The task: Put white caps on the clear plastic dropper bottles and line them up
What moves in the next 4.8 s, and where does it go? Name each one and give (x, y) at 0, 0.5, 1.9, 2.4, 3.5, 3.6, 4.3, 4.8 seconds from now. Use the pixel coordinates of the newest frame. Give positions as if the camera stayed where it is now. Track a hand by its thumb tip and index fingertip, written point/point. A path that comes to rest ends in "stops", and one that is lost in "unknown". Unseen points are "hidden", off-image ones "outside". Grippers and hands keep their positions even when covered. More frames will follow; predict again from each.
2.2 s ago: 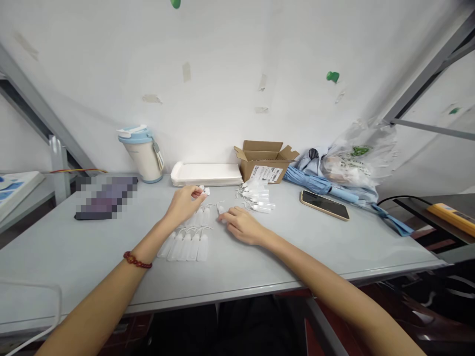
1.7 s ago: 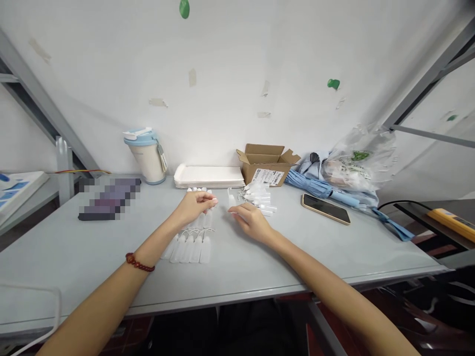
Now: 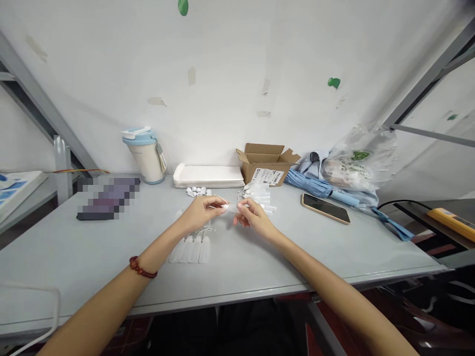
left hand: (228, 209)/(229, 207) (230, 206)/(228, 220) (235, 216)/(231, 223) (232, 207)/(228, 215) (231, 203)/(229, 216) (231, 204)/(229, 218) (234, 210)/(228, 221) (234, 207)/(227, 223)

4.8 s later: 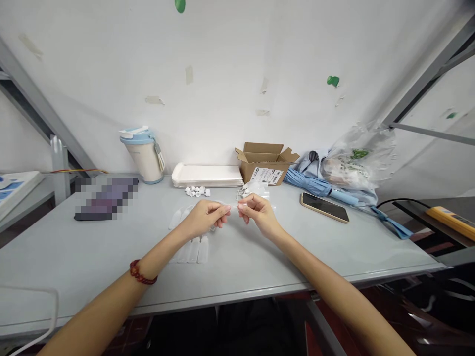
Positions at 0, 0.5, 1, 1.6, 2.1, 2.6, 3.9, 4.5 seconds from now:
clear plastic dropper bottle: (237, 207) (238, 210) (258, 196) (263, 190) (260, 191) hidden hidden hidden
white bottle cap: (228, 209) (230, 211) (250, 196) hidden hidden hidden hidden hidden
clear plastic dropper bottle: (203, 250) (203, 250) (203, 250) (203, 250) (203, 250) (203, 250) (230, 213) (230, 210)
white bottle cap: hidden hidden hidden hidden hidden hidden (196, 194) (223, 202)
left hand: (233, 206)/(226, 223) (231, 213)/(226, 225) (212, 198)/(216, 199) (188, 195)/(193, 195) (189, 197)/(194, 196) (193, 198)/(196, 201) (197, 197)/(198, 199) (224, 202)/(226, 200)
right hand: (240, 206)/(242, 206) (240, 204)/(244, 207) (258, 189)/(261, 192) (264, 190)/(266, 188) (264, 190)/(265, 188) (222, 234)/(217, 228) (227, 224)/(224, 223) (233, 221)/(228, 223)

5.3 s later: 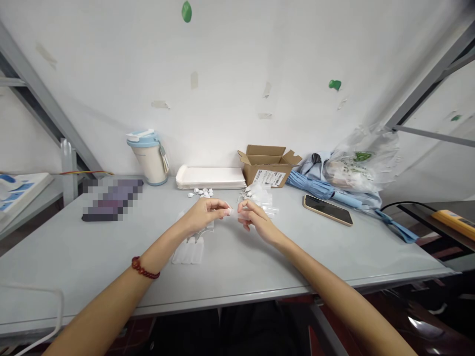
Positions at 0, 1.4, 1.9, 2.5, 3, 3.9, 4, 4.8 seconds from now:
left hand: (231, 211)/(232, 213) (236, 214)/(234, 213) (235, 211)/(228, 227) (236, 212)/(233, 221) (233, 204)/(227, 224) (236, 208)/(234, 221) (235, 206)/(230, 224) (237, 215)/(229, 224)

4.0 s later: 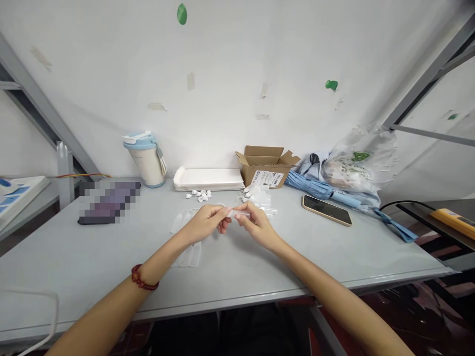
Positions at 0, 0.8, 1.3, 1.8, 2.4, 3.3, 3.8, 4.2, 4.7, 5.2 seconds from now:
clear plastic dropper bottle: (239, 213) (238, 216) (239, 214) (241, 211) (244, 203) (255, 196) hidden hidden hidden hidden
white bottle cap: (229, 213) (230, 216) (231, 214) (234, 213) (236, 202) (248, 195) hidden hidden hidden hidden
clear plastic dropper bottle: hidden hidden hidden hidden hidden (208, 222) (208, 222) (209, 222) (223, 220) (228, 209)
white bottle cap: hidden hidden hidden hidden hidden hidden (191, 196) (201, 194) (208, 198) (219, 203)
left hand: (233, 207)/(228, 226) (235, 216)/(227, 226) (233, 210)/(225, 228) (234, 214)/(227, 228) (215, 208)/(215, 214) (189, 200)/(195, 203) (190, 201)/(194, 201) (202, 197)/(203, 198) (213, 200)/(213, 196) (219, 200)/(218, 202)
right hand: (236, 214)/(234, 213) (237, 208)/(245, 217) (236, 213)/(236, 215) (241, 208)/(240, 215) (244, 203)/(241, 203) (255, 197)/(252, 188) (213, 249)/(207, 227) (211, 240)/(208, 224) (223, 225)/(219, 224) (227, 226)/(220, 224)

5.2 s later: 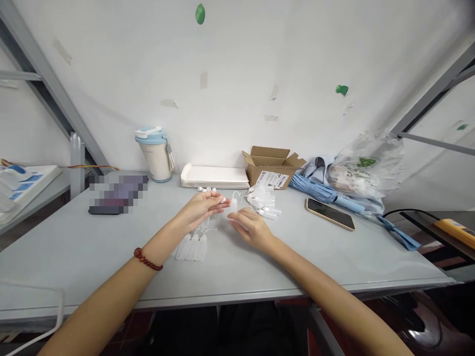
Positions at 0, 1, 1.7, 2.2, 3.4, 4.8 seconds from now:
clear plastic dropper bottle: (234, 207) (237, 210) (237, 210) (239, 210) (241, 208) (243, 208)
white bottle cap: (226, 201) (230, 201) (229, 204) (231, 206) (234, 207) (236, 209)
left hand: (226, 197)/(224, 199) (232, 199)/(232, 198) (231, 203)/(231, 195) (233, 205)/(233, 206) (238, 209)/(236, 212) (239, 212)/(232, 219)
right hand: (233, 223)/(225, 221) (241, 211)/(244, 213) (244, 208)/(245, 210) (246, 203)/(247, 209) (246, 205)/(242, 212) (248, 201)/(255, 214)

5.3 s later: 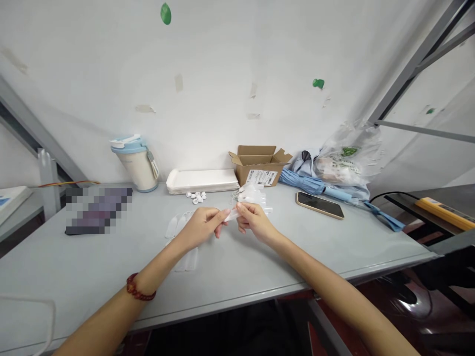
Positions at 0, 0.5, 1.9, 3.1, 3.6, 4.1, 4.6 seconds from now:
clear plastic dropper bottle: (233, 214) (233, 213) (250, 192) hidden hidden hidden hidden
white bottle cap: (226, 218) (227, 218) (243, 194) hidden hidden hidden hidden
clear plastic dropper bottle: hidden hidden (196, 225) (199, 225) (218, 206) stops
white bottle cap: hidden hidden hidden (190, 193) (201, 196) (205, 200) (210, 201)
left hand: (230, 212)/(219, 232) (232, 218)/(218, 236) (194, 202)/(202, 204) (197, 194)/(196, 194) (205, 200)/(199, 198) (209, 201)/(209, 196) (212, 205)/(214, 201)
right hand: (237, 204)/(241, 216) (236, 206)/(234, 212) (253, 190)/(245, 187) (203, 229)/(195, 229) (215, 215)/(211, 215) (216, 214)/(211, 218) (223, 213)/(220, 217)

